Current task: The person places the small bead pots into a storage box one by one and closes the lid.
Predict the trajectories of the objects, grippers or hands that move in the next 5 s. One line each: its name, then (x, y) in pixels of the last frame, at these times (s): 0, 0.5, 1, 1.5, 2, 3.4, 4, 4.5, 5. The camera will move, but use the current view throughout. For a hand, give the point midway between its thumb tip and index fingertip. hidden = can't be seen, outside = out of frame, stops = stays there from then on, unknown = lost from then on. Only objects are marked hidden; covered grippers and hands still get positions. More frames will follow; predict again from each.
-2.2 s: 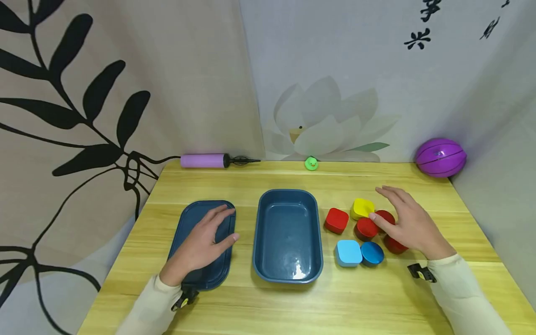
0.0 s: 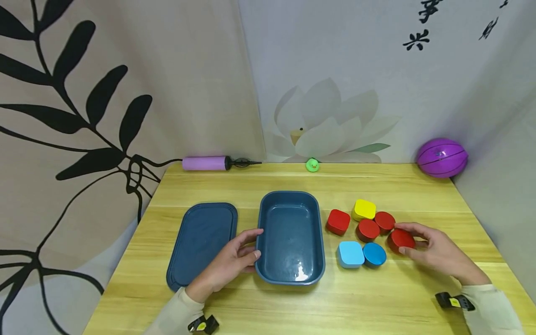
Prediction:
round red bead pot: (401, 241) (391, 231) (367, 223) (334, 225) (308, 233) (272, 265) stops
right hand: (390, 236) (381, 227) (357, 221) (324, 224) (297, 234) (262, 264) (278, 245) (311, 226) (347, 210)

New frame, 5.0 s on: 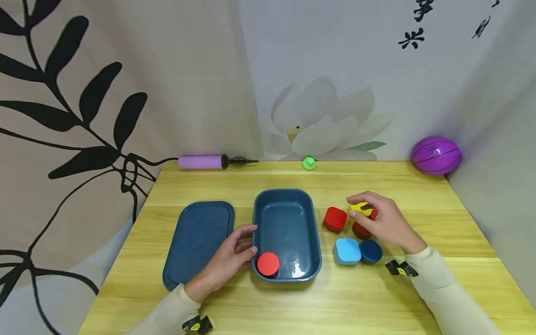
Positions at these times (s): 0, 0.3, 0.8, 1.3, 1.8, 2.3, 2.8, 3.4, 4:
round red bead pot: (380, 217) (380, 217) (380, 218) (380, 220) (389, 209) (368, 204) (337, 209) (307, 233) (290, 258)
right hand: (343, 207) (358, 203) (370, 211) (371, 217) (381, 206) (359, 200) (328, 207) (296, 232) (281, 260)

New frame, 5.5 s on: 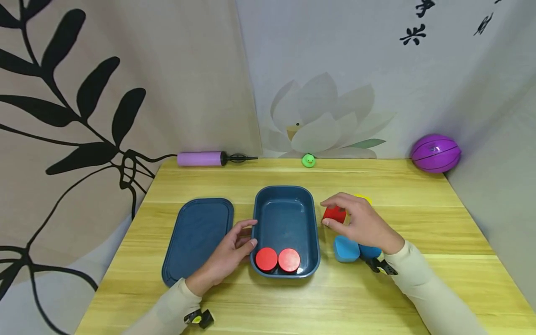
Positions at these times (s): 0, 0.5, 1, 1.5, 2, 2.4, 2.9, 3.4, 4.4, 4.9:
square yellow bead pot: (364, 199) (364, 199) (360, 204) (360, 203) (359, 198) (341, 199) (312, 205) (283, 220) (266, 237) (267, 238)
right hand: (317, 215) (350, 197) (353, 201) (354, 200) (353, 195) (335, 196) (306, 205) (277, 220) (261, 236) (273, 224)

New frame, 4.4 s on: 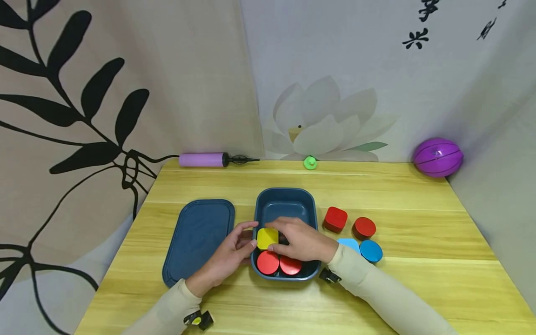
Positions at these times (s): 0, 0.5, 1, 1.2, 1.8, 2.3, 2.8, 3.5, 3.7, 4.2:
round red bead pot: (363, 228) (363, 228) (363, 228) (363, 228) (363, 228) (365, 228) (366, 223) (346, 210) (333, 210) (304, 219)
right hand: (262, 237) (274, 226) (308, 209) (324, 206) (351, 218) (351, 225) (355, 220) (333, 207) (320, 208) (291, 219)

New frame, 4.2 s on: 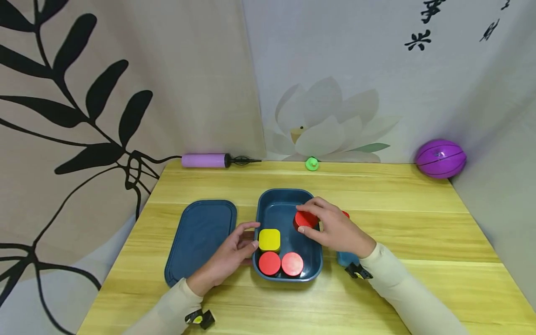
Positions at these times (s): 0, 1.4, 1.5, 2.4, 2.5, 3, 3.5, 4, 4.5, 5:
round red bead pot: (306, 220) (291, 242) stops
round blue bead pot: (374, 254) (374, 254) (374, 254) (374, 254) (374, 254) (374, 254) (374, 255) (376, 247) (366, 225) (336, 211)
right hand: (293, 220) (283, 235) (286, 232) (329, 214) (331, 216) (353, 230) (357, 251) (364, 245) (354, 223) (325, 209)

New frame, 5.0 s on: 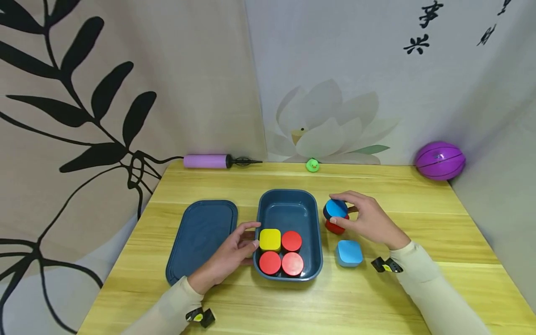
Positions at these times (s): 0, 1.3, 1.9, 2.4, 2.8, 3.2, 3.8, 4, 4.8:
round blue bead pot: (336, 210) (269, 222) stops
square light blue bead pot: (349, 253) (349, 253) (349, 253) (349, 253) (349, 253) (349, 253) (350, 252) (350, 253) (343, 241)
right hand: (325, 209) (264, 220) (268, 216) (291, 204) (316, 210) (333, 226) (338, 249) (339, 253) (334, 241)

